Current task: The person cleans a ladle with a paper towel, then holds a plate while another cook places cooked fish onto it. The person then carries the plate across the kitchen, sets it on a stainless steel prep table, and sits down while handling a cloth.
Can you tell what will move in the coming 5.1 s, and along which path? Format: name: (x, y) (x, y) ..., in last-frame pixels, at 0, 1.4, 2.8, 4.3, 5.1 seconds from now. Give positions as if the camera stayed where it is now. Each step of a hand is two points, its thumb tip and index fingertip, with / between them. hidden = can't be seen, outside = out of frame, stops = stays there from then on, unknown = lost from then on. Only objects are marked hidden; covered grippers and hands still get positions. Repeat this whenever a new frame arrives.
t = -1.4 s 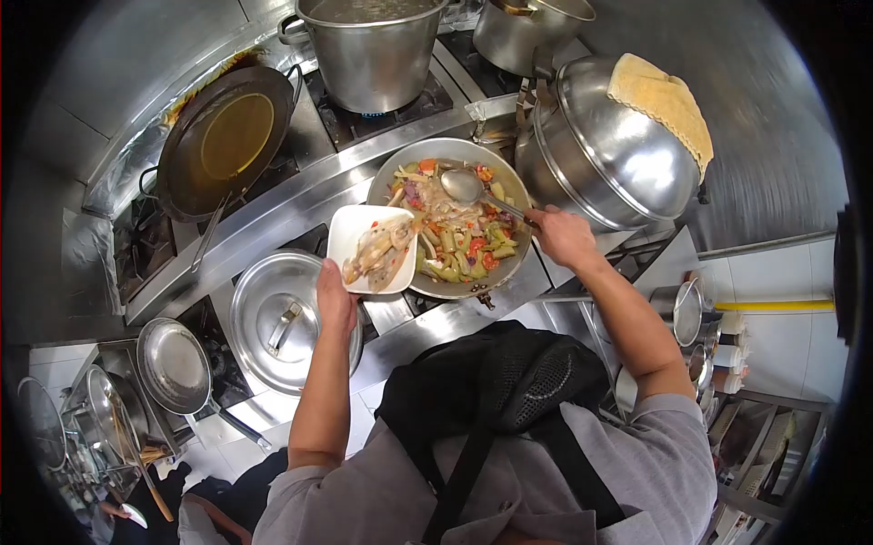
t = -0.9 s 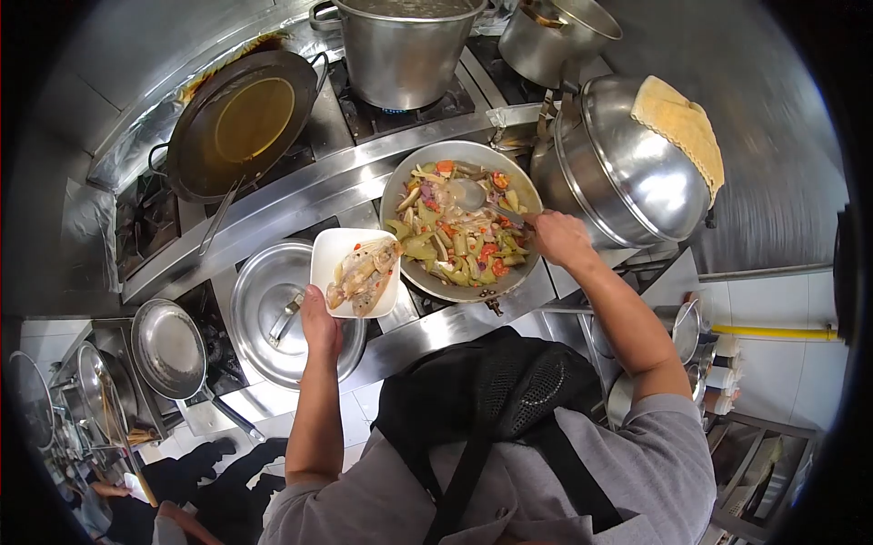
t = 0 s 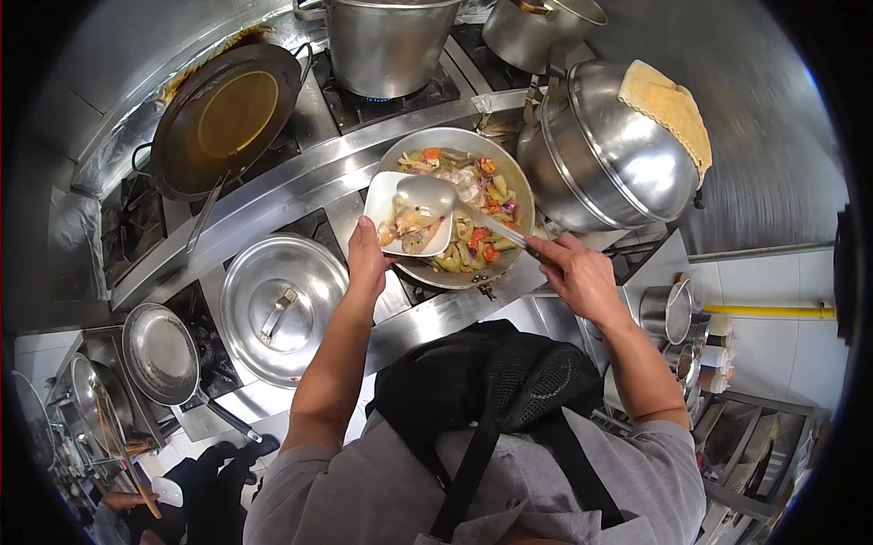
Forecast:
white square plate with cooked fish: (408, 218) (357, 259) (343, 268) (373, 235) (345, 256)
long metal serving ladle: (460, 208) (481, 200) (480, 193) (490, 195) (474, 199)
left hand: (361, 212)/(383, 210) (314, 268)/(332, 261) (298, 281)/(309, 268) (326, 240)/(343, 234) (298, 267)/(316, 259)
right hand: (549, 264)/(536, 235) (537, 236)/(529, 215) (526, 214)/(520, 205) (543, 226)/(534, 208) (529, 234)/(519, 213)

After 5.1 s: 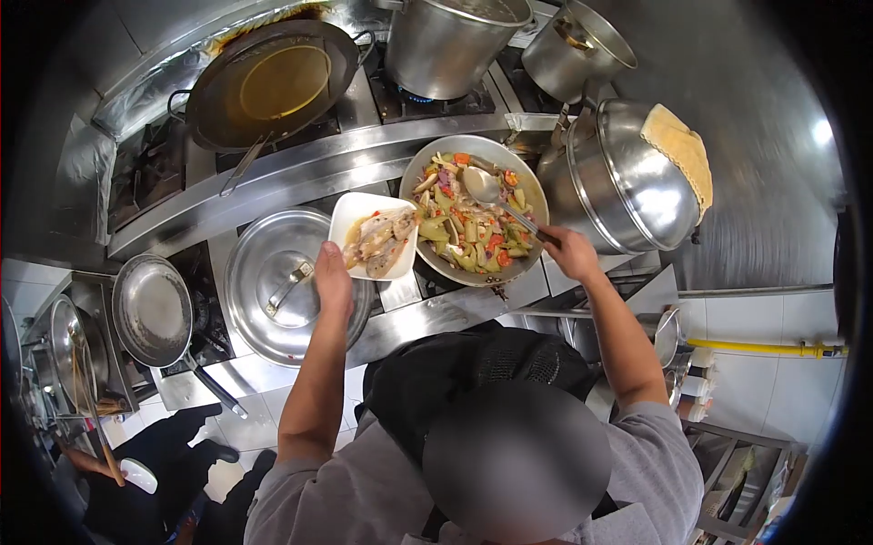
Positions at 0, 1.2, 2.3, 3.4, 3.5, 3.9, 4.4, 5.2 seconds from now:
white square plate with cooked fish: (374, 236) (420, 244) (290, 500) outside outside outside outside outside
long metal serving ladle: (502, 203) (540, 207) (483, 377) hidden hidden hidden hidden hidden
left hand: (327, 238)/(343, 235) (379, 257)/(387, 245) (286, 524)/(288, 508) outside outside outside outside outside
right hand: (548, 242)/(541, 222) (573, 263)/(570, 238) (364, 395)/(331, 385) (184, 527)/(188, 532) (189, 532)/(193, 535) outside outside (160, 543)/(164, 544)

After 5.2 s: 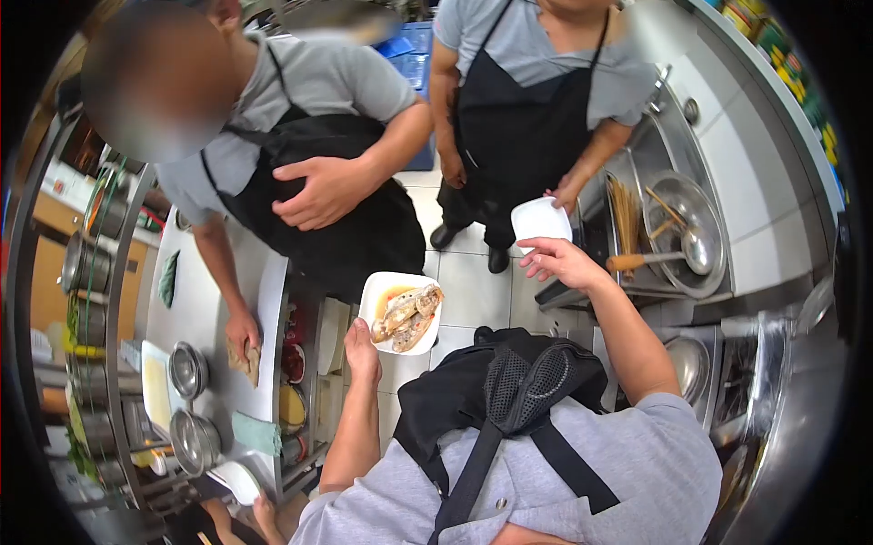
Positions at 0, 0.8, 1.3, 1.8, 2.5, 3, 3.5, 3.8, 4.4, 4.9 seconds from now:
white square plate with cooked fish: (400, 313) (469, 265) (479, 238) (476, 212) (392, 157) (322, 146) (296, 98) (279, 83) (244, 82) (222, 86)
left hand: (360, 312)/(373, 308) (428, 254)/(437, 258) (436, 225)/(451, 235) (443, 210)/(449, 218) (367, 175)/(375, 173) (304, 161)/(308, 164) (283, 106)/(286, 107) (265, 91)/(270, 93) (230, 88)/(235, 91) (210, 91)/(216, 92)
right hand: (534, 256)/(518, 244) (591, 232)/(576, 216) (602, 183)/(595, 163) (453, 97)/(440, 55) (380, 87)/(363, 93) (401, 85)/(400, 88) (390, 67)/(391, 71) (372, 55)/(372, 59) (345, 80)/(345, 84) (257, 52)/(257, 56)

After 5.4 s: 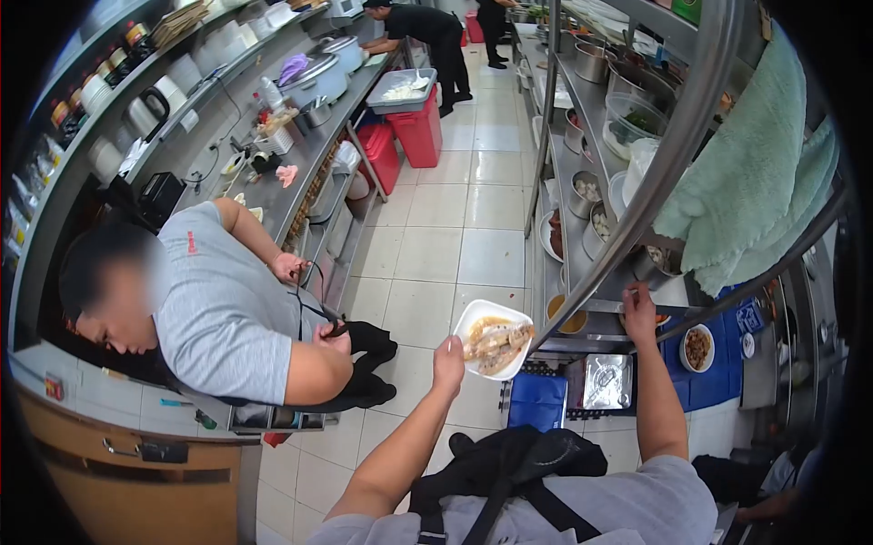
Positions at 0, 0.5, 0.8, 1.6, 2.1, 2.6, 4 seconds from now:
white square plate with cooked fish: (492, 339) (484, 279) (469, 227) (473, 121) (464, 74) (463, 56) (470, 24)
left hand: (455, 333)/(466, 340) (451, 273)/(460, 276) (441, 219)/(451, 225) (452, 109)/(459, 116) (450, 61)/(455, 69) (450, 48)/(454, 53) (460, 20)/(464, 23)
right hand: (625, 291)/(631, 285) (582, 337)/(585, 341) (555, 375)/(535, 390) (459, 105)/(453, 117) (480, 55)/(483, 57) (467, 39)/(467, 41) outside

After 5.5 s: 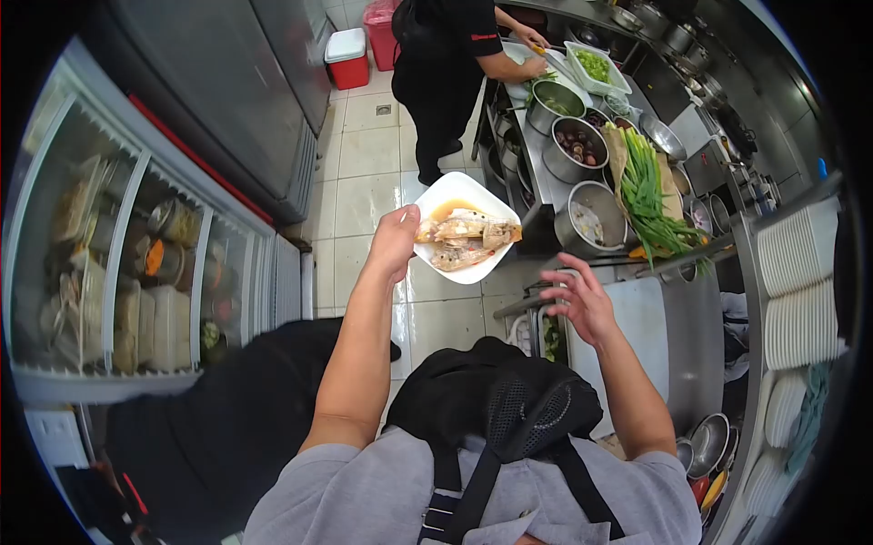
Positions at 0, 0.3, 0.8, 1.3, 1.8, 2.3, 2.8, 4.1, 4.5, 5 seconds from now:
white square plate with cooked fish: (464, 228) (432, 171) (356, 125) (332, 73) (326, 36) (369, 15) outside (547, 27) (576, 36) (622, 59)
left hand: (416, 202)/(433, 210) (386, 139)/(401, 147) (317, 106)/(325, 116) (301, 61)/(306, 66) (305, 22)/(307, 28) outside/(350, 3) outside (544, 7)/(543, 11) (575, 17)/(574, 21) (624, 44)/(622, 45)
right hand: (581, 269)/(562, 252) (488, 117)/(471, 120) (366, 67)/(362, 77) (338, 32)/(339, 40) (337, 4)/(338, 13) outside outside (483, 61)/(476, 68) (559, 64)/(555, 71) (570, 68)/(561, 74)

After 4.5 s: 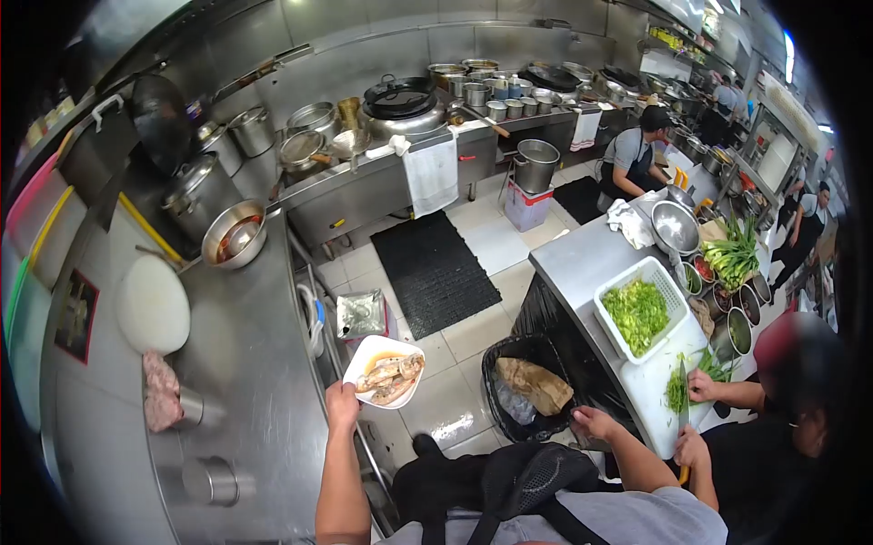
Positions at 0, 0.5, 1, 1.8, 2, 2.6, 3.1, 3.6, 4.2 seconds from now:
white square plate with cooked fish: (383, 372) (384, 258) (423, 183) (503, 161) (524, 175) (577, 235) (586, 264) stops
left hand: (348, 381)/(356, 383) (358, 245)/(362, 251) (405, 170)/(409, 173) (488, 134)/(489, 140) (513, 142)/(513, 149) (580, 193)/(577, 198) (597, 222)/(594, 228) (555, 175)/(554, 178) (493, 147)/(491, 152)
right hand: (573, 411)/(571, 412) (557, 388)/(559, 400) (529, 232)/(525, 242) (500, 242)/(497, 257) (483, 249)/(480, 264) (521, 261)/(518, 275) (522, 252)/(517, 263) (483, 269)/(474, 272) (515, 265)/(511, 269)

